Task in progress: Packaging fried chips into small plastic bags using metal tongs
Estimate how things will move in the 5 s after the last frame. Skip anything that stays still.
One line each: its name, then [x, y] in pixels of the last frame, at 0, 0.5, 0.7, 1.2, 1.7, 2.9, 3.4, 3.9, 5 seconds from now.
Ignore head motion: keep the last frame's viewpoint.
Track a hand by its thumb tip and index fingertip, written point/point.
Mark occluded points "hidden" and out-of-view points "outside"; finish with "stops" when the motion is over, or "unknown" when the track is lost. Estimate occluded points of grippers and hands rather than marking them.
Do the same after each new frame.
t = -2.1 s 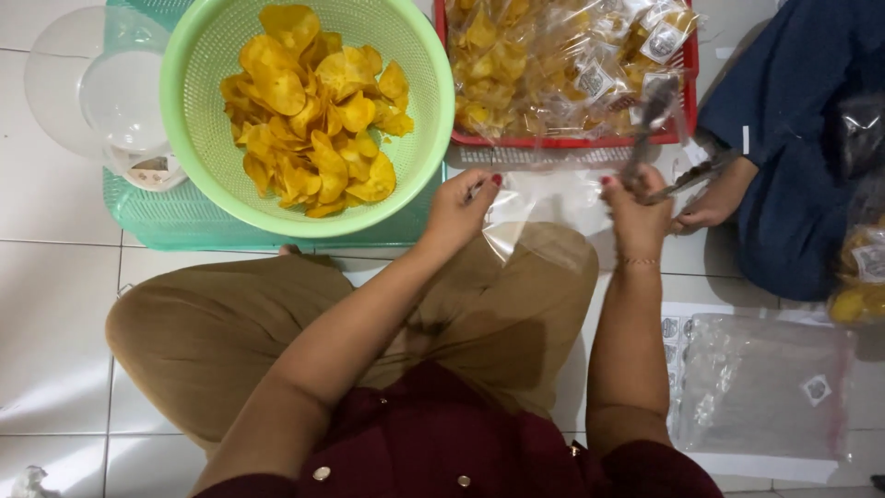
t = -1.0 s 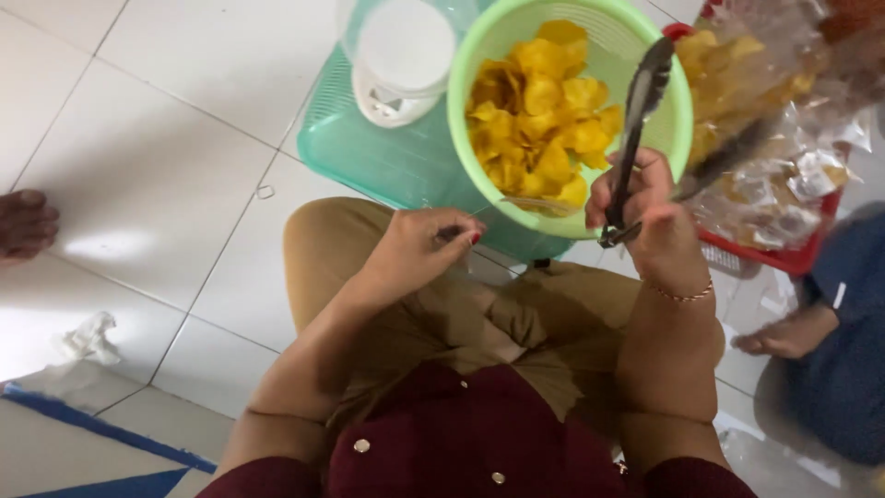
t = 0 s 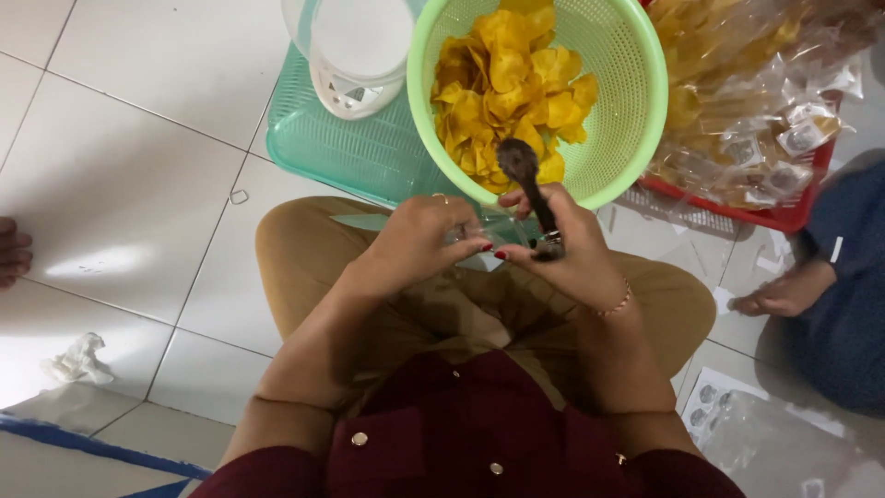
metal tongs: [532, 194] [635, 151] [584, 179] [569, 201] [574, 203] [576, 313] [458, 343] [457, 319] [477, 323]
small clear plastic bag: [495, 235] [479, 237] [501, 240] [495, 238] [495, 234] [450, 230] [411, 213] [399, 197] [410, 190]
left hand: [484, 246]/[469, 236] [466, 253]/[456, 247] [490, 250]/[481, 242] [467, 239]/[478, 221] [473, 240]/[476, 226] [373, 172]/[476, 175] [403, 219]/[368, 144] [405, 208]/[380, 147] [380, 162]/[369, 123]
right hand: [494, 252]/[521, 211] [639, 168]/[608, 173] [555, 200]/[552, 219] [519, 246]/[529, 224] [526, 237]/[537, 232] [522, 247]/[541, 261] [449, 295]/[450, 294] [453, 276]/[451, 260] [456, 269]/[468, 269]

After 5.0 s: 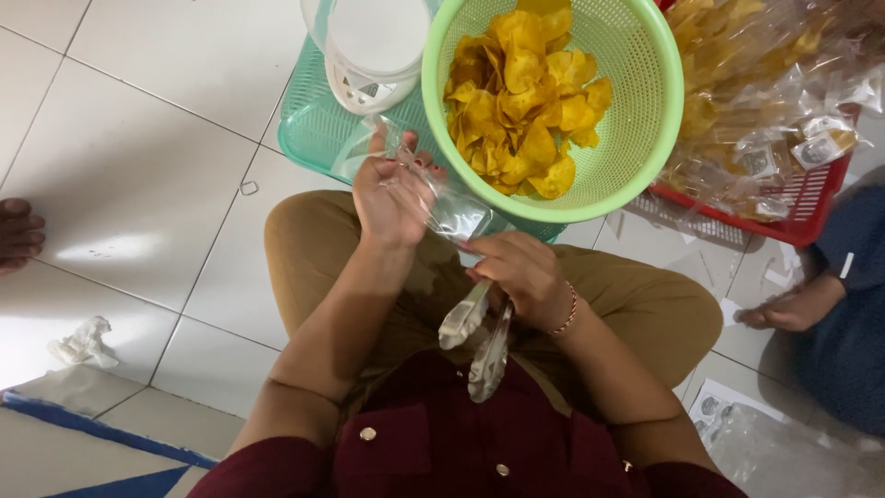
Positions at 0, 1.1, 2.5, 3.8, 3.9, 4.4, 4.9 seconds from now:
metal tongs: [484, 325] [612, 92] [606, 203] [550, 185] [524, 177] [514, 180] [616, 147]
small clear plastic bag: [422, 190] [410, 168] [409, 166] [412, 190] [419, 200] [427, 195] [419, 179]
round yellow fried chip: hidden [577, 68] [520, 189] [394, 181] [403, 193] [411, 186] [378, 153]
left hand: [392, 160]/[382, 120] [348, 142]/[339, 107] [366, 141]/[341, 78] [358, 160]/[361, 110] [363, 174]/[370, 128] [380, 181]/[414, 153] [346, 133]/[344, 102]
right hand: [465, 271]/[477, 271] [616, 111]/[630, 94] [628, 224]/[615, 203] [543, 240]/[538, 207] [483, 253]/[499, 211] [488, 230]/[494, 172] [622, 195]/[609, 163]

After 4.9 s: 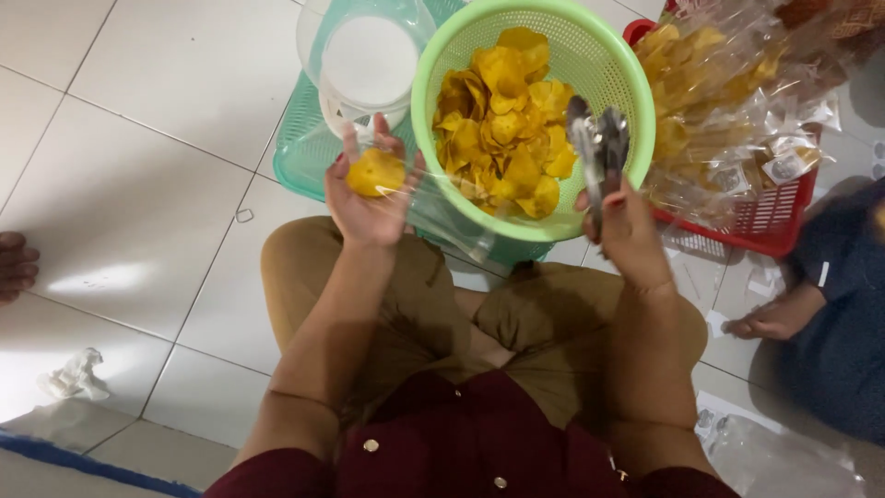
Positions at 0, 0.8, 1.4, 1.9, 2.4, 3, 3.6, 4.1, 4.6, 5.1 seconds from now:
metal tongs: [599, 163] [494, 109] [510, 63] [525, 68] [515, 59] [526, 224] [446, 214] [440, 201] [502, 165] [443, 142]
small clear plastic bag: [415, 198] [398, 191] [398, 190] [399, 192] [396, 191] [408, 190] [411, 194] [408, 187] [414, 193] [401, 174]
round yellow fried chip: [375, 174] [364, 174] [363, 172] [365, 172] [362, 173] [366, 167] [374, 171] [367, 164] [367, 170] [378, 155]
small yellow fried chip: hidden hidden hidden hidden hidden [454, 214] [376, 193] [388, 180] hidden hidden
left hand: [344, 156]/[342, 127] [339, 166]/[338, 123] [337, 164]/[337, 119] [338, 163]/[338, 119] [335, 165]/[336, 119] [338, 159]/[340, 120] [353, 166]/[342, 125] [368, 168]/[359, 124] [349, 164]/[359, 122] [341, 161]/[379, 137]
right hand: [606, 208]/[593, 178] [497, 122]/[511, 98] [523, 62]/[532, 61] [529, 76]/[547, 58] [530, 52]/[535, 45] [549, 233]/[540, 208] [450, 222]/[453, 195] [444, 209]/[449, 185] [468, 237]/[491, 195] [433, 201]/[434, 193]

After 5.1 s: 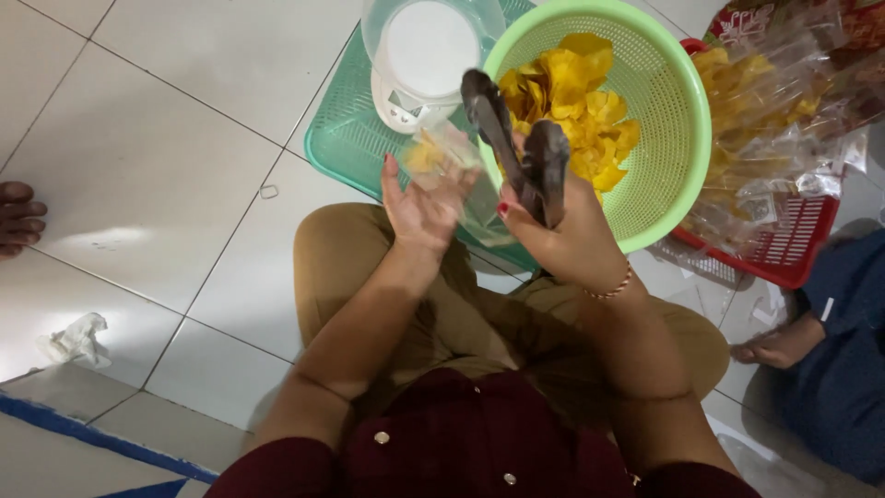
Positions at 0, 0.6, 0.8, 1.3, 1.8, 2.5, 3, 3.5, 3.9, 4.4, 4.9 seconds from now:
metal tongs: [520, 152] [694, 142] [671, 120] [656, 99] [694, 125] [695, 161] [691, 163] [643, 260] [591, 241] [594, 248] [618, 264]
small clear plastic bag: [456, 177] [469, 207] [471, 209] [470, 204] [468, 197] [468, 197] [467, 196] [464, 194] [470, 196] [463, 186] [479, 188]
large curled yellow fried chip: hidden hidden hidden hidden [629, 135] [632, 140] [629, 143] [572, 251] [528, 217] [521, 201] [500, 192]
left hand: [387, 155]/[428, 135] [416, 158]/[406, 128] [412, 158]/[407, 124] [410, 155]/[409, 110] [403, 154]/[405, 110] [402, 155]/[403, 113] [401, 154]/[404, 115] [412, 154]/[401, 108] [437, 170]/[410, 112] [406, 158]/[398, 118] [401, 160]/[407, 130]
right hand: [499, 211]/[504, 203] [700, 164]/[683, 172] [670, 150]/[696, 119] [670, 106]/[680, 67] [743, 135]/[757, 112] [701, 178]/[704, 159] [696, 176]/[708, 160] [666, 272]/[668, 255] [604, 252]/[618, 244] [607, 285]/[601, 228] [641, 303]/[605, 294]

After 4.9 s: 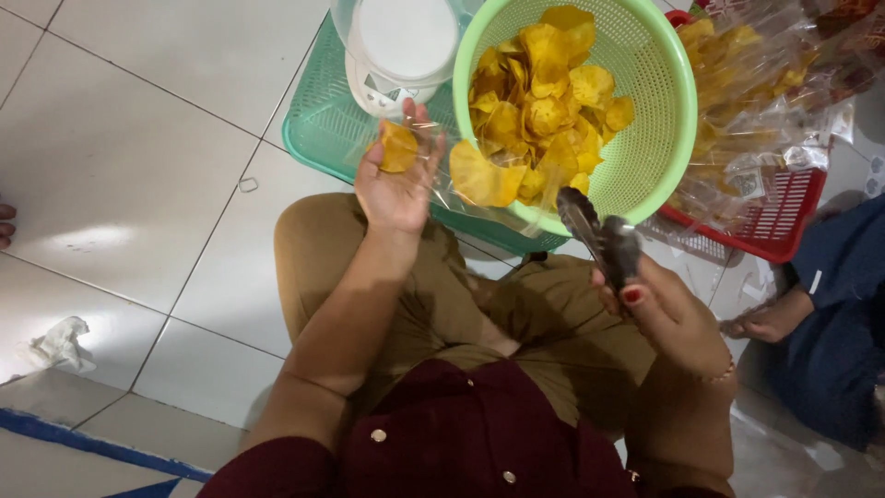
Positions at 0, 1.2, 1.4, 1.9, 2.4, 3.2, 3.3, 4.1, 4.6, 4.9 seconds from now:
metal tongs: [606, 249] [535, 225] [569, 247] [586, 179] [547, 171] [677, 136] [673, 128] [649, 136] [659, 130] [651, 208]
small clear plastic bag: [463, 173] [463, 176] [456, 173] [462, 178] [443, 164] [445, 180] stops
round yellow fried chip: [397, 145] [409, 147] [404, 143] [407, 143] [389, 119] [387, 130] stops
large curled yellow fried chip: [485, 177] [476, 176] [463, 170] [455, 169] [435, 155] [437, 171] stops
yellow fried chip: hidden hidden hidden hidden hidden hidden hidden [609, 122] [618, 115] [595, 165]
left hand: [381, 145]/[386, 114] [426, 153]/[401, 102] [404, 147]/[392, 102] [379, 140]/[394, 106] [369, 141]/[399, 97] [390, 142]/[407, 104] [388, 142]/[409, 105] [386, 144]/[398, 107] [386, 144]/[397, 105] [393, 142]/[411, 102]
right hand: [628, 288]/[593, 280] [533, 252]/[548, 219] [589, 280]/[583, 238] [536, 219]/[546, 176] [505, 226]/[517, 178] [676, 160]/[712, 160] [666, 150]/[708, 136] [652, 149]/[675, 147] [664, 144]/[682, 143] [663, 231]/[663, 223]

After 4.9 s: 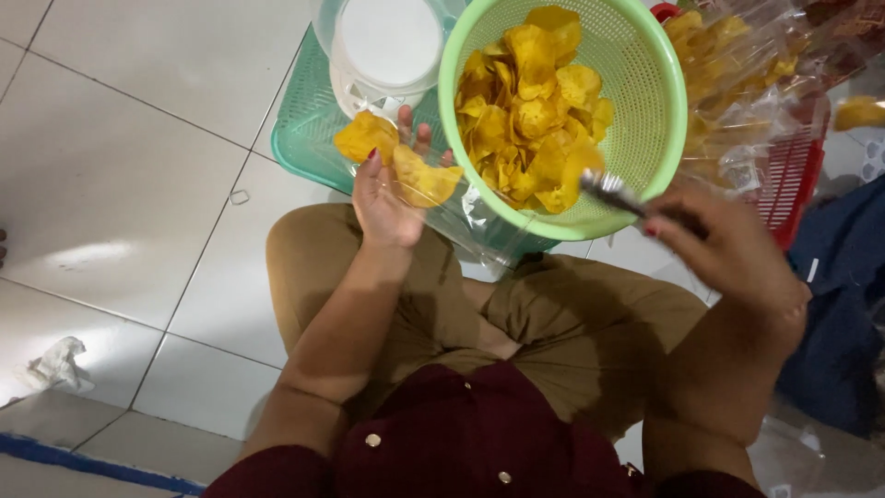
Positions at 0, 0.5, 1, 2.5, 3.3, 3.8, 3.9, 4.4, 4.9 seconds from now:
metal tongs: [636, 206] [526, 245] [493, 235] [472, 237] [475, 234] [500, 245] [517, 248] [560, 225] [631, 205]
small clear plastic bag: [431, 187] [436, 192] [428, 182] [421, 182] [422, 183] [418, 175] [416, 170] [397, 164] [411, 161]
round yellow fried chip: [366, 138] [383, 139] [385, 142] [373, 136] [372, 136] [362, 131] [360, 126] [365, 85] [367, 96]
large curled yellow fried chip: [425, 180] [450, 189] [449, 182] [429, 178] [432, 175] [425, 168] [420, 166] [405, 149] [416, 147]
yellow fried chip: [578, 166] [481, 214] [458, 196] hidden hidden hidden hidden hidden hidden
left hand: [375, 153]/[390, 112] [400, 165]/[404, 116] [413, 169]/[419, 124] [391, 157]/[397, 125] [410, 167]/[399, 128] [409, 163]/[389, 116] [405, 158]/[389, 112] [385, 131]/[391, 105] [387, 126]/[397, 100]
right hand: [649, 229]/[649, 220] [545, 268]/[539, 249] [516, 263]/[505, 242] [502, 265]/[491, 235] [496, 259]/[490, 230] [513, 271]/[515, 233] [542, 278]/[528, 256] [593, 261]/[562, 236] [652, 251]/[614, 243]

